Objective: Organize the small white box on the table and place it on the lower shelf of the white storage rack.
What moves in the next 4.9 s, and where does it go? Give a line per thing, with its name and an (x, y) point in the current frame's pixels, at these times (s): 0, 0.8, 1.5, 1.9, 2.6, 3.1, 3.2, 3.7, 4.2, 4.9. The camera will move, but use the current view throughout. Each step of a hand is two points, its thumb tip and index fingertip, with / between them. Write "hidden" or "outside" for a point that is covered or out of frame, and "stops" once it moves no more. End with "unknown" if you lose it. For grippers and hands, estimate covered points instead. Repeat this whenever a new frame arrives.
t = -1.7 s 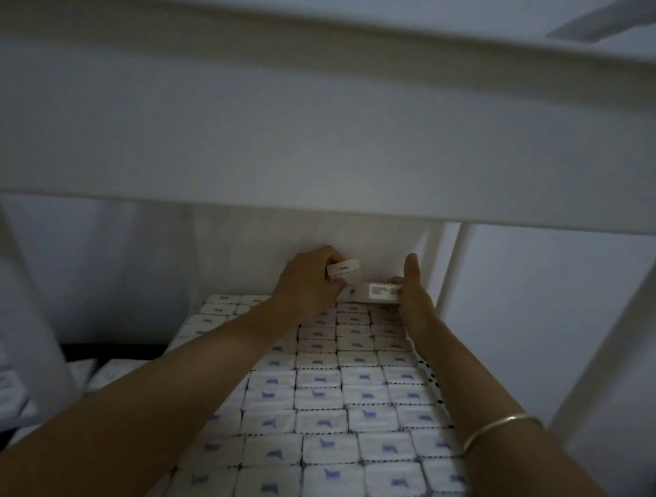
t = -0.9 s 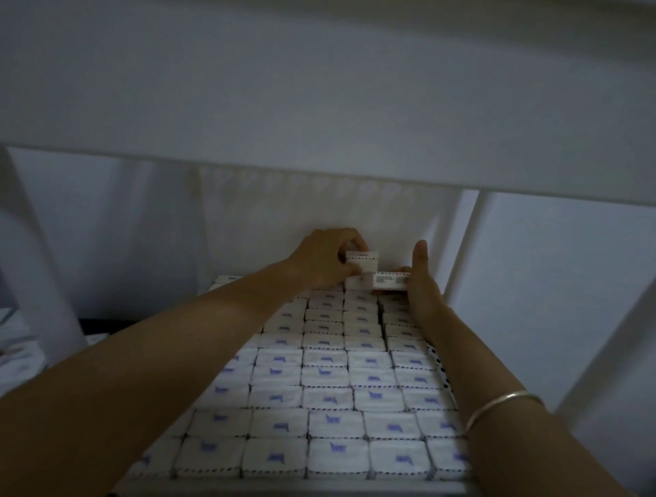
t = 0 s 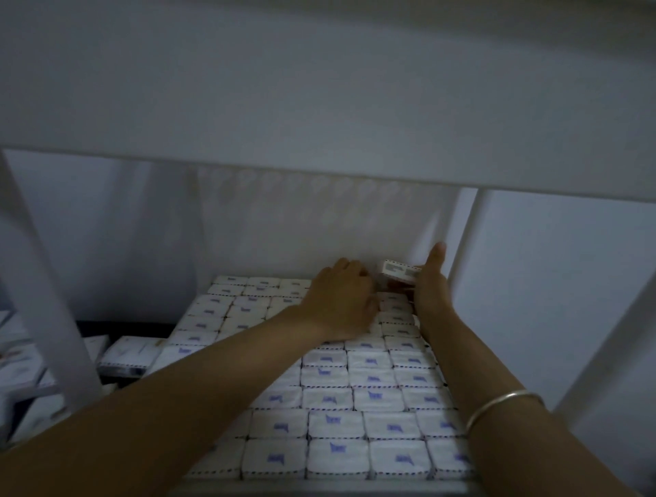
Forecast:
small white box: (400, 272) (374, 268) (404, 269) (387, 285) hidden hidden hidden hidden hidden hidden
small white box: hidden hidden hidden hidden hidden outside outside outside outside (410, 392)
small white box: hidden hidden hidden hidden hidden outside outside outside outside (564, 450)
left hand: (374, 291)/(374, 286) (383, 303)/(387, 294) (382, 303)/(388, 291) (383, 304)/(389, 290) (327, 356)/(342, 339) unknown
right hand: (442, 243)/(392, 271) (381, 268)/(385, 258) (391, 265)/(408, 257) (405, 247)/(398, 280) (364, 288)/(388, 273) outside outside unknown

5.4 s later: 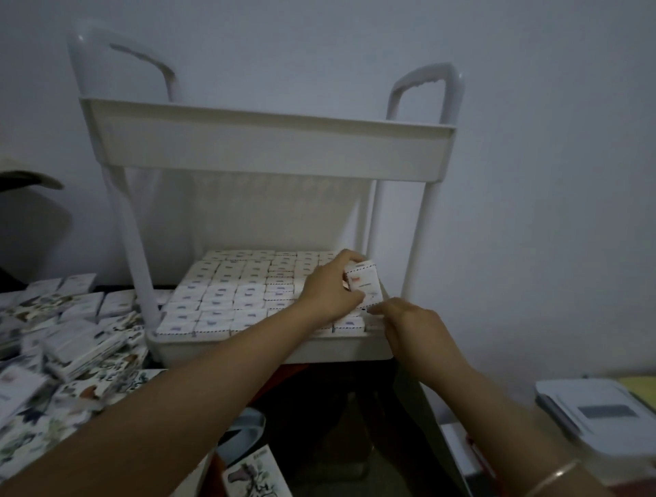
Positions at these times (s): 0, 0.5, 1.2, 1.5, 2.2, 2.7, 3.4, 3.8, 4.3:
small white box: (364, 284) (381, 317) hidden hidden hidden hidden hidden hidden hidden
small white box: hidden hidden hidden hidden outside outside (300, 289) (341, 266) (365, 278)
small white box: hidden hidden hidden outside outside (35, 381) (376, 279) (360, 295) hidden
left hand: (361, 295)/(367, 264) (376, 310)/(368, 319) outside/(47, 426) outside outside outside (302, 279)/(288, 280) (337, 260)/(332, 247) (365, 283)/(366, 272)
right hand: (382, 320)/(368, 308) (397, 331)/(380, 311) (122, 397)/(99, 400) outside/(36, 355) (4, 395)/outside (58, 357)/(59, 330) (373, 274)/(382, 259) (371, 299)/(361, 278) (376, 304)/(363, 286)

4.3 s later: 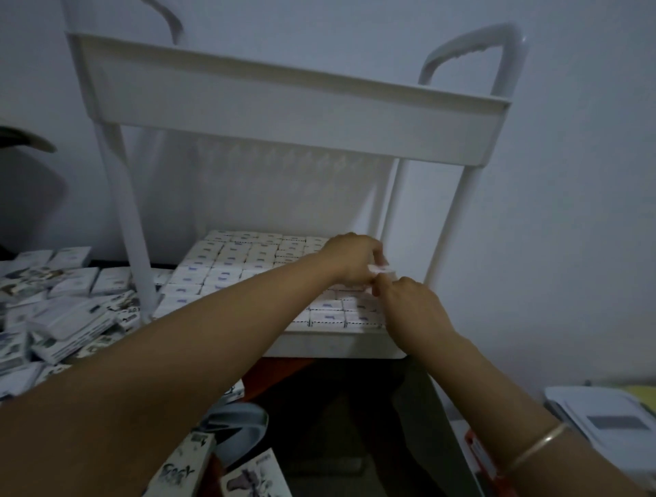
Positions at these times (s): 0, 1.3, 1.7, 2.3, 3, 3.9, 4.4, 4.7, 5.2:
small white box: outside outside outside outside (251, 304) (364, 231) hidden hidden hidden
small white box: hidden (37, 322) (34, 327) (46, 365) (334, 312) (367, 254) hidden hidden hidden
left hand: (380, 276)/(381, 263) outside outside outside (230, 311)/(245, 292) (359, 235)/(362, 200) (366, 267)/(368, 263) (339, 261)/(362, 258) outside/(48, 382)
right hand: (391, 299)/(378, 278) (31, 319)/(61, 273) (56, 340)/(41, 290) (40, 389)/(29, 324) (339, 301)/(354, 292) (382, 273)/(375, 258) (378, 277)/(365, 248) (374, 280)/(354, 247) (135, 345)/(127, 341)

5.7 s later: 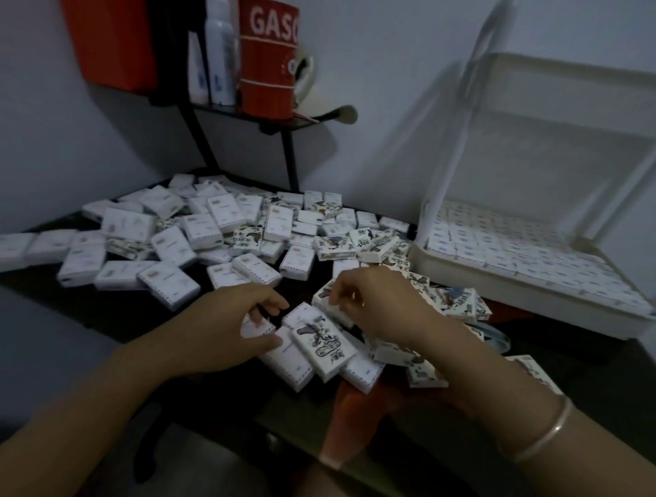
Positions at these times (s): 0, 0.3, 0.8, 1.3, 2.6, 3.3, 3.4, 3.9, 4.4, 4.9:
small white box: (290, 361) (286, 357) (285, 340) (303, 297) (592, 221) hidden hidden hidden hidden hidden
small box with dark illustration: (324, 344) (325, 343) (311, 262) (336, 248) stops
small white box: (362, 369) (362, 369) (362, 369) (350, 362) (624, 263) (601, 223) (593, 231) hidden hidden hidden
small white box: (266, 321) (266, 321) (266, 321) (266, 321) (266, 321) (266, 321) (266, 321) (266, 321) (266, 321) (252, 331)
small white box: (300, 317) (300, 317) (300, 317) (300, 317) (300, 317) (300, 317) (300, 317) (300, 317) (300, 317) (310, 330)
left hand: (283, 340)/(291, 305) (305, 390)/(297, 323) (297, 373)/(288, 275) (317, 334)/(311, 256) (590, 223)/(593, 189) (570, 249)/(579, 256) (573, 249)/(592, 251) (526, 232)/(558, 235) (393, 258)/(420, 268) (252, 306)/(258, 294)
right hand: (344, 292)/(328, 298) (336, 347)/(336, 318) (303, 285)/(317, 239) (329, 360)/(362, 332) (632, 253)/(641, 251) (624, 226)/(624, 211) (614, 232)/(616, 219) (596, 252)/(581, 237) (462, 252)/(453, 253) (324, 299)/(305, 296)

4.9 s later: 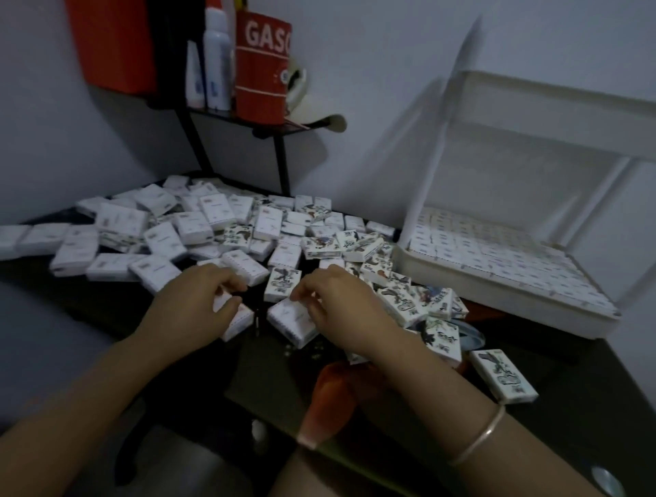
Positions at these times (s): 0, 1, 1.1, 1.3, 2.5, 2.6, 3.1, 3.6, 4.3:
small white box: (236, 316) (303, 261) (353, 246) (450, 232) (538, 201) (541, 203) (560, 227) (555, 235) hidden
small white box: (293, 321) (364, 275) (404, 261) (484, 265) (561, 234) (558, 243) (546, 256) hidden hidden
left hand: (239, 299)/(245, 287) (309, 258)/(309, 221) (349, 242)/(352, 219) (440, 232)/(431, 219) (534, 195)/(529, 199) (537, 200)/(533, 201) (557, 223)/(552, 220) (536, 236)/(543, 236) (336, 263)/(358, 273)
right hand: (307, 292)/(289, 289) (351, 292)/(362, 253) (393, 271)/(398, 243) (481, 265)/(476, 246) (566, 230)/(569, 222) (564, 240)/(561, 230) (562, 251)/(549, 242) (575, 251)/(569, 237) (387, 244)/(377, 250)

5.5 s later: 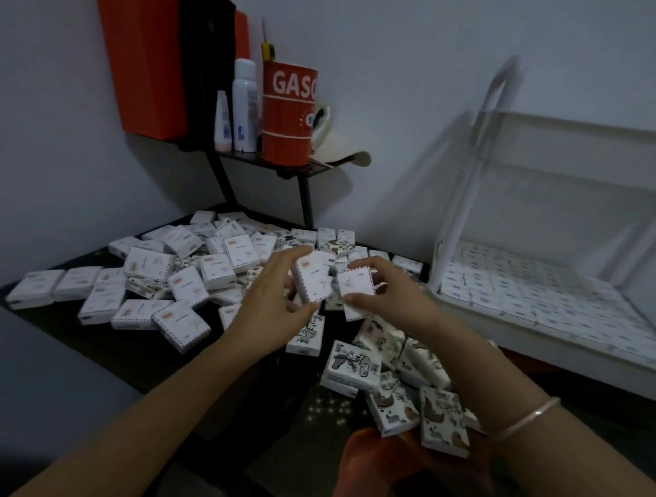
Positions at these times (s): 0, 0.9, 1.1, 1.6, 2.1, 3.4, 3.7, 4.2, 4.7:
small white box: (313, 277) (576, 279) (558, 264) (579, 249) (608, 262) hidden (601, 275) stops
small white box: (356, 291) (650, 337) (640, 308) (594, 301) (593, 300) (630, 270) (650, 265) outside (642, 288)
left hand: (320, 301)/(316, 247) (550, 269)/(567, 259) (547, 247)/(564, 251) (596, 255)/(572, 245) (594, 261)/(622, 251) (618, 298)/(621, 296) (625, 308)/(627, 290) (621, 306)/(621, 287) (624, 306)/(621, 288)
right hand: (342, 292)/(348, 263) (652, 325)/(629, 300) (651, 291)/(623, 281) (600, 274)/(586, 286) (603, 277)/(599, 296) (640, 264)/(637, 243) outside (654, 274)/outside (630, 278)/(653, 276)

